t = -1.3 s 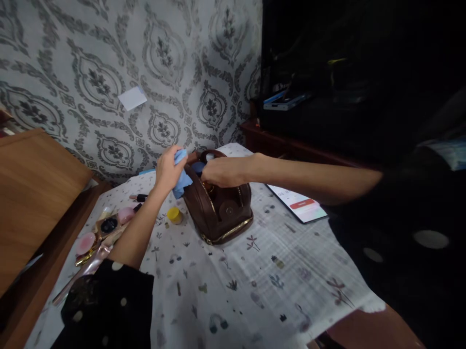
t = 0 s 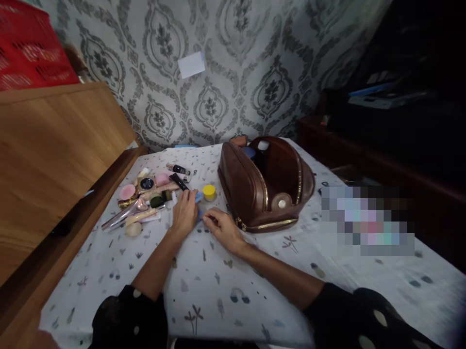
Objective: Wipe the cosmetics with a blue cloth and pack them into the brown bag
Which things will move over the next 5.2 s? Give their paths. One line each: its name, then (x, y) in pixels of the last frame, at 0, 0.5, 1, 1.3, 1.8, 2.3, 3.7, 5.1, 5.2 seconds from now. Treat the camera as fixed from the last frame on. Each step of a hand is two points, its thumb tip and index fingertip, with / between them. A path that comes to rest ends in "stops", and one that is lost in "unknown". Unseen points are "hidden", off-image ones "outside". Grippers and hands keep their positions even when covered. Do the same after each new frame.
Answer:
blue cloth: (198, 205) (189, 197) (172, 180) (172, 177) (179, 171) (188, 180) (184, 221) (185, 229) (185, 229)
dark bottle with silver cap: (179, 170) (179, 170) (179, 170) (179, 170) (190, 165) (201, 172) (201, 213) (199, 218) (199, 218)
left hand: (194, 204)/(198, 192) (182, 187)/(186, 179) (176, 166)/(172, 166) (178, 163)/(172, 165) (187, 157)/(180, 152) (193, 166)/(190, 161) (189, 200)/(187, 196) (195, 213)/(197, 205) (194, 212)/(197, 205)
right hand: (204, 218)/(202, 223) (204, 220)/(203, 226) (204, 222)/(203, 227) (204, 222)/(203, 227) (204, 223)/(202, 226) (204, 221)/(203, 225) (202, 224)/(205, 218) (200, 230)/(201, 230) (201, 231)/(199, 231)

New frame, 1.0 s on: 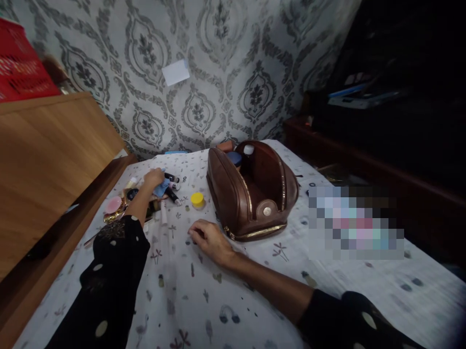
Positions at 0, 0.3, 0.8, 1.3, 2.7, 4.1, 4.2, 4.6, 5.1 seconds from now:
blue cloth: (162, 188) (162, 185) (168, 178) (174, 189) (169, 233) (169, 243) (169, 243) (175, 244) (177, 247)
dark bottle with silver cap: (170, 177) (170, 177) (177, 173) (185, 181) (184, 226) (179, 232) (179, 233) (182, 227) (190, 239)
left hand: (165, 173)/(161, 174) (167, 171)/(161, 172) (175, 164)/(168, 159) (178, 174)/(175, 169) (172, 212)/(172, 207) (178, 225)/(182, 216) (176, 224)/(183, 215) (182, 222)/(187, 217) (190, 223)/(182, 235)
right hand: (191, 232)/(190, 238) (192, 233)/(191, 238) (192, 234)/(190, 237) (192, 231)/(190, 236) (188, 236)/(192, 228) (183, 244)/(187, 243) (183, 246)/(185, 243) (182, 243)/(186, 244) (187, 233)/(189, 219)

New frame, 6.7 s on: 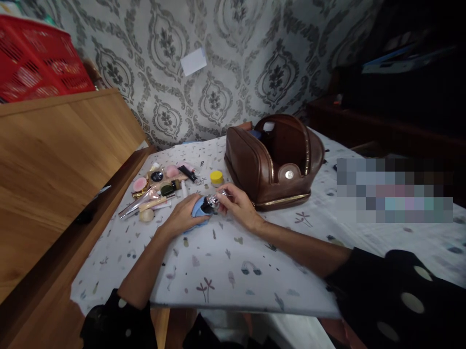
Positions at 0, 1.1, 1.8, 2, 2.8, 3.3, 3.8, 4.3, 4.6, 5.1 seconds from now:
blue cloth: (198, 211) (197, 218) (190, 220) (189, 216) (189, 213) (196, 212) (201, 211) (195, 216) (193, 214) (192, 213)
left hand: (209, 216)/(206, 202) (210, 216)/(206, 207) (200, 197)/(197, 212) (202, 207)/(199, 205) (194, 197)/(190, 206) (209, 212)/(203, 208) (211, 217)/(206, 199) (199, 199)/(196, 212) (203, 210)/(200, 201) (199, 202)/(199, 203)

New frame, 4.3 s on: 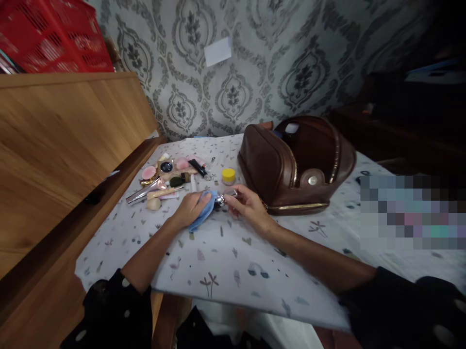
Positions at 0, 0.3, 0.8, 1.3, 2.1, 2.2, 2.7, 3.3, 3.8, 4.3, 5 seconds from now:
blue cloth: (204, 210) (202, 209) (201, 208) (201, 207) (213, 189) (215, 186) (271, 139) (268, 158) stops
dark bottle with silver cap: (220, 201) (223, 193) (224, 194) (222, 193) (234, 177) (251, 162) (343, 103) (306, 129) (294, 138) (291, 145) (291, 144)
left hand: (210, 194)/(205, 206) (214, 206)/(210, 196) (210, 197)/(209, 198) (214, 203)/(211, 193) unknown
right hand: (223, 196)/(225, 196) (231, 188)/(236, 194) (231, 187)/(233, 192) (227, 190)/(232, 191) (242, 181)/(238, 174) (259, 168)/(255, 159) (379, 85)/(359, 97) (312, 125)/(309, 122) (295, 135)/(286, 134) (289, 131)/(284, 133) (293, 131)/(284, 133)

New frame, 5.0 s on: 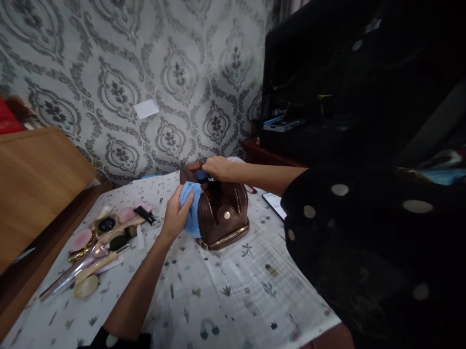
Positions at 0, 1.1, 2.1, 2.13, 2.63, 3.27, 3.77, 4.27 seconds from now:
blue cloth: (191, 206) (180, 216) (154, 224) (160, 223) (174, 227) (164, 252) (158, 255) hidden
small jar with yellow lid: (172, 220) (172, 220) (172, 220) (172, 220) (174, 216) (173, 234) (171, 252) (166, 253)
left hand: (194, 191)/(193, 195) (178, 204)/(176, 203) (154, 222)/(156, 210) (161, 223)/(163, 209) (175, 227)/(175, 215) (167, 243)/(168, 233) (163, 243)/(163, 244) unknown
right hand: (209, 173)/(205, 174) (184, 261)/(191, 264) (166, 253)/(164, 259) (166, 252)/(165, 259) (167, 251)/(168, 258) (167, 259)/(165, 244) (163, 268)/(167, 249) (162, 270)/(162, 245)

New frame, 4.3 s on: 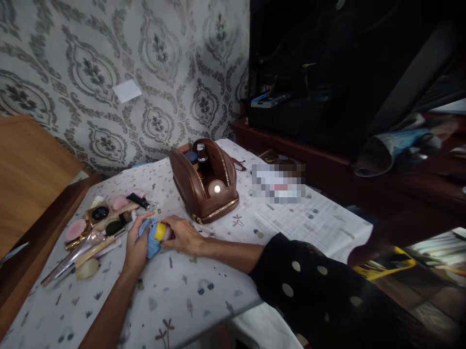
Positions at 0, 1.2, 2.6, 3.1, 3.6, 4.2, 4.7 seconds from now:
blue cloth: hidden (156, 242) (153, 236) (156, 241) (158, 252) stops
small jar with yellow lid: (163, 232) (164, 233) (167, 216) (167, 220) (165, 228) (163, 237) (161, 238)
right hand: (160, 246)/(158, 225) (165, 246)/(161, 226) (162, 223)/(165, 212) (163, 229)/(166, 222) (159, 237)/(163, 231) (160, 251)/(161, 235) (162, 250)/(158, 231)

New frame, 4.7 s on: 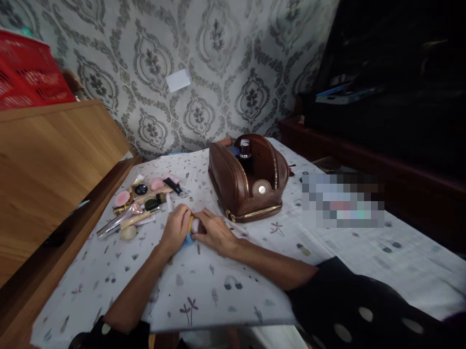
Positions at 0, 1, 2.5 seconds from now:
right hand: (192, 236)/(190, 218) (191, 225)/(193, 223) (190, 231)/(192, 213)

